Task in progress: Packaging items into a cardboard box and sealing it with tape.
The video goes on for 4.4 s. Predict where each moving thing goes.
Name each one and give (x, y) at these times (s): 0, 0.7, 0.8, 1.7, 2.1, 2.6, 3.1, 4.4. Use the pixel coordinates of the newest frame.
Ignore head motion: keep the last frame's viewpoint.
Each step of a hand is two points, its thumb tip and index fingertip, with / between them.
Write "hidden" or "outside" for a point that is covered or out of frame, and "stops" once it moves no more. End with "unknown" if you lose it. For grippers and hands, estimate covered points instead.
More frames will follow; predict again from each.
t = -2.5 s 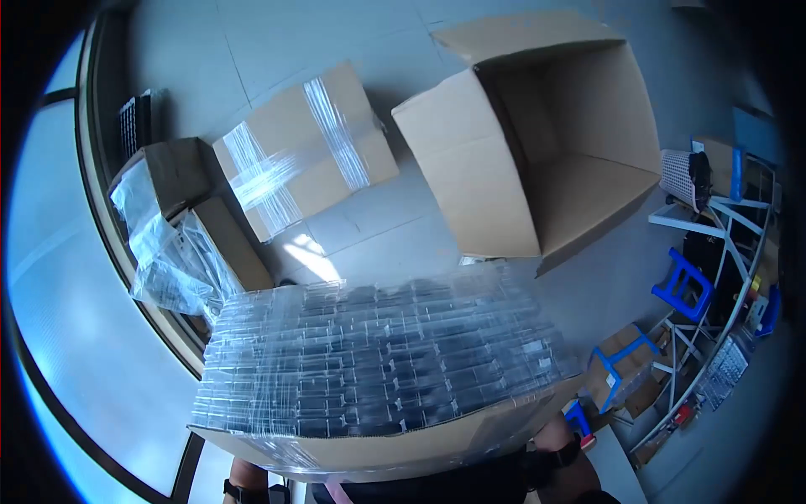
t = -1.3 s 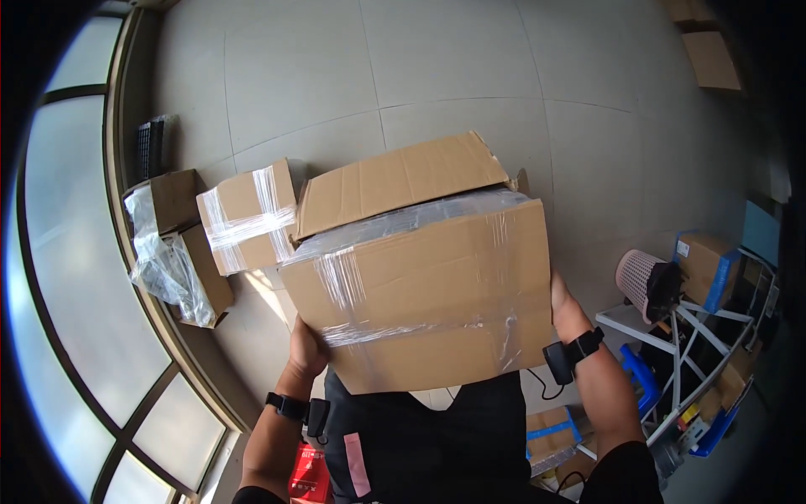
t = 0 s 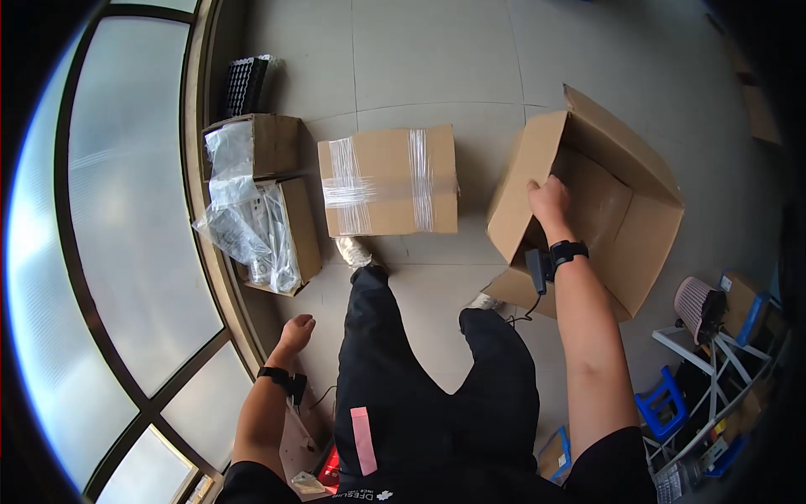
plastic-wrapped tray bundle with cardboard cover: (388, 181) (385, 190) (382, 192) (590, 285) (677, 237) (660, 220) (643, 201) (653, 207)
large plain cardboard box: (592, 208) (575, 194) (575, 194) (575, 194) (575, 194) (575, 194) (575, 194) (579, 213)
left hand: (312, 320)/(309, 317) (324, 172)/(338, 176) (320, 175)/(333, 178) (458, 301)/(450, 226) (605, 175)/(597, 158) (636, 211)/(619, 186) (614, 232)/(620, 200) (587, 237)/(580, 217)
right hand: (526, 190)/(537, 190) (449, 172)/(438, 177) (445, 175)/(434, 179) (674, 379)/(662, 357) (728, 323)/(717, 304) (692, 261)/(676, 254) (642, 267)/(657, 250) (674, 309)/(651, 304)

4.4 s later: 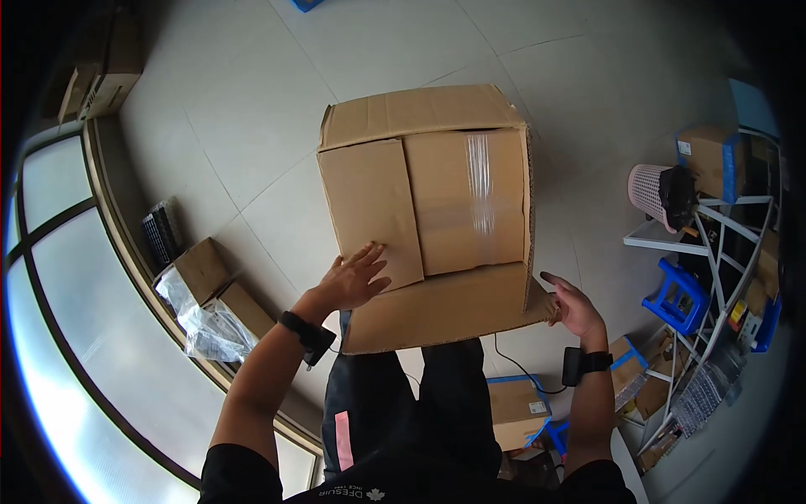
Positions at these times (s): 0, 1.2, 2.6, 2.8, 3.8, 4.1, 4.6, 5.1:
large plain cardboard box: (428, 220) (441, 221) (432, 213) (425, 212) (457, 199) (446, 191) stops
left hand: (383, 283)/(382, 259) (367, 320)/(381, 293) (416, 243)/(405, 199) (416, 243)/(403, 197) (373, 281)/(396, 239) (345, 316)/(360, 271) (384, 392)/(384, 359) (530, 430)/(531, 406)
right hand: (554, 291)/(541, 281) (500, 187)/(504, 183) (485, 218)/(515, 181) (484, 216)/(513, 179) (513, 495)/(517, 492) outside outside (510, 488)/(505, 487)

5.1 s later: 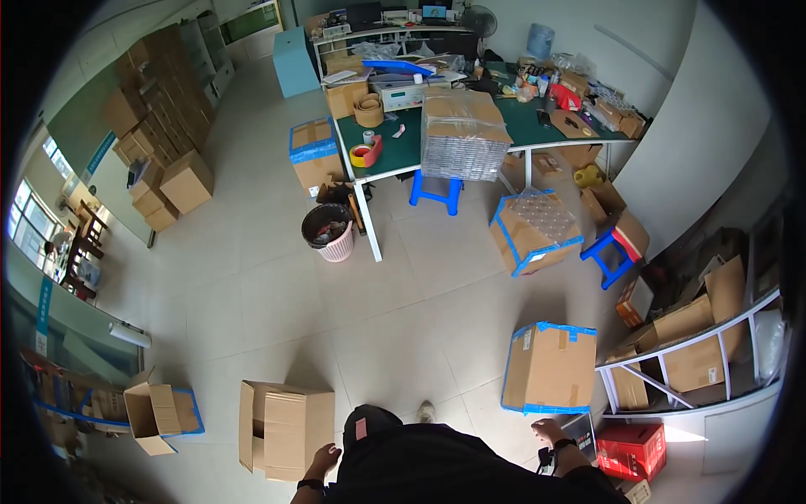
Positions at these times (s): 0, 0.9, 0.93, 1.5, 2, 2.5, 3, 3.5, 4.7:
large plain cardboard box: (286, 430) (286, 430) (286, 430) (286, 430) (286, 430) (286, 430) (286, 430) (286, 430) (314, 439)
red tape dispenser with yellow tape roll: (366, 152) (366, 152) (366, 152) (366, 152) (366, 158) (368, 165) (378, 235) (321, 271) (266, 408)
left hand: (341, 451)/(334, 445) (329, 305)/(327, 306) (329, 306)/(327, 308) (377, 358)/(379, 365) (353, 354)/(353, 361) (453, 335)/(454, 344) (430, 371)/(431, 377) (448, 425)/(452, 426) (298, 476)/(311, 487)
right hand: (531, 426)/(531, 430) (512, 307)/(514, 312) (510, 300)/(512, 305) (388, 173)/(391, 178) (362, 159)/(368, 166) (368, 165)/(369, 171) (385, 227)/(376, 225) (321, 270)/(319, 267) (266, 422)/(265, 419)

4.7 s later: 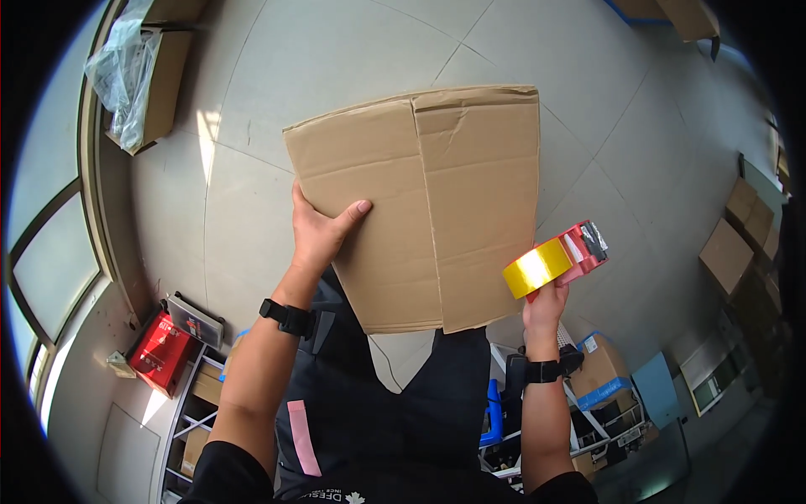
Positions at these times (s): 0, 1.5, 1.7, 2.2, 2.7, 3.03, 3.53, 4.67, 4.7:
large plain cardboard box: (426, 208) (423, 188) (423, 188) (423, 188) (423, 188) (423, 188) (423, 188) (432, 205) (433, 204)
red tape dispenser with yellow tape roll: (557, 261) (429, 189) (425, 177) (431, 219) (428, 199) (434, 193) (467, 214) (464, 348) (463, 349)
left hand: (368, 201)/(319, 172) (411, 64)/(420, 64) (425, 96)/(438, 124) outside/(391, 5) (410, 58)/(398, 62) (404, 76)/(400, 70) (543, 201)/(554, 193) (494, 293)/(540, 265) (482, 310)/(528, 285)
right hand: (547, 263)/(550, 243) (425, 210)/(483, 192) (418, 205)/(471, 176) (417, 260)/(451, 207) (421, 245)/(447, 185) (428, 247)/(458, 187) (444, 261)/(479, 205) (457, 367)/(476, 348) (457, 367)/(476, 348)

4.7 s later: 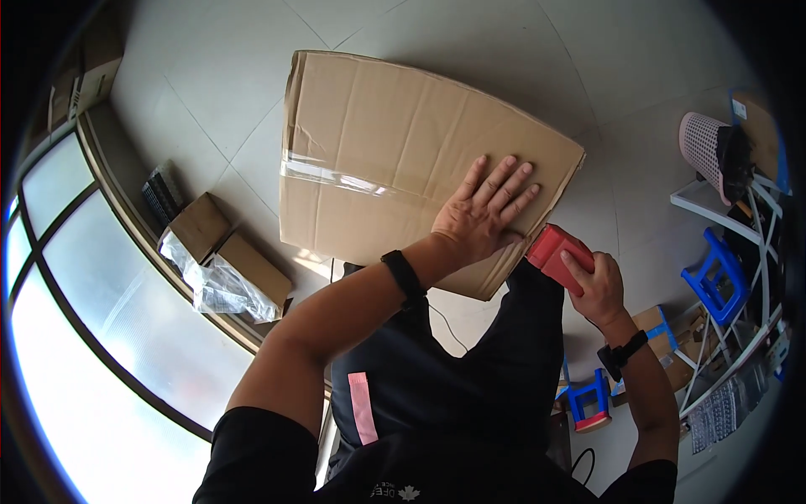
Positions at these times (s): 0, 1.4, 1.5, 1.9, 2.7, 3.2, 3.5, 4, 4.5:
large plain cardboard box: (416, 176) (461, 175) (464, 175) (460, 173) (464, 186) (422, 177) (410, 158) stops
red tape dispenser with yellow tape roll: (560, 258) (624, 282) (623, 278) (574, 220) (596, 261) (533, 280) (409, 279) (325, 276) (305, 226)
left hand: (508, 219)/(515, 155) (539, 245)/(556, 202) (538, 243)/(557, 201) (537, 246)/(552, 217) (565, 263)/(578, 229) (280, 127)/(278, 136) (260, 161)/(292, 156) (286, 231)/(302, 233) (260, 143)/(267, 141)
right hand: (576, 280)/(564, 251) (622, 300)/(631, 286) (622, 293)/(630, 279) (586, 236)/(581, 220) (596, 280)/(609, 252) (543, 307)/(558, 269) (435, 310)/(419, 274) (361, 304)/(309, 274) (343, 258)/(294, 209)

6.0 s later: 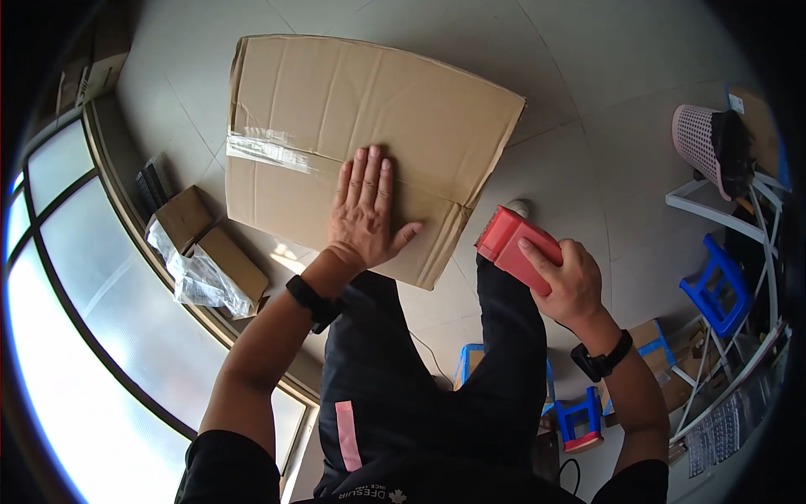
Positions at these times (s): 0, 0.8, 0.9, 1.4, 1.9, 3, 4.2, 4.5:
large plain cardboard box: (363, 157) (372, 147) (386, 150) (342, 150) (332, 155) (332, 173) stops
red tape dispenser with yellow tape roll: (519, 249) (533, 218) (560, 237) (511, 62) (421, 38) (323, 277) (246, 235) (319, 235)
left hand: (418, 219)/(386, 159) (486, 241)/(498, 210) (498, 226)/(510, 185) (234, 107)/(246, 113) (237, 151)/(266, 158) (294, 281)/(313, 267) (243, 179)/(245, 173) (231, 197)/(235, 187)
right hand: (541, 278)/(525, 239) (547, 244)/(548, 210) (565, 256)/(574, 217) (526, 90)/(522, 51) (431, 48)/(426, 34) (342, 314)/(334, 245) (282, 255)/(231, 219) (367, 258)/(301, 217)

